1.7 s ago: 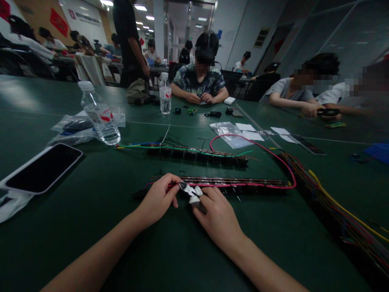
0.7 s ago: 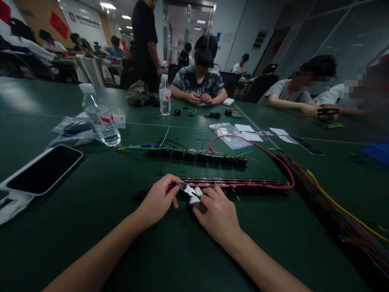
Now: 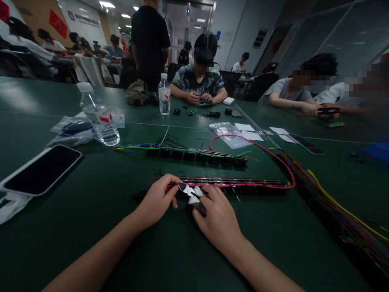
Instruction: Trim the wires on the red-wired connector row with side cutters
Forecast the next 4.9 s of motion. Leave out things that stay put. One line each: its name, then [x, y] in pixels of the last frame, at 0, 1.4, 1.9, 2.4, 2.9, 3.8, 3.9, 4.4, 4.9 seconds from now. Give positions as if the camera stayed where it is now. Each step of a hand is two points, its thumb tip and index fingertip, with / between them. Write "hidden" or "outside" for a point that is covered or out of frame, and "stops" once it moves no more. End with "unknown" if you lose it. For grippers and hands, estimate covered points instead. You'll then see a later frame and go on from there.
right hand: [198, 205]/[197, 205] [197, 203]/[197, 207] [196, 204]/[199, 205] [197, 204]/[199, 208] [202, 213]/[197, 203] stops

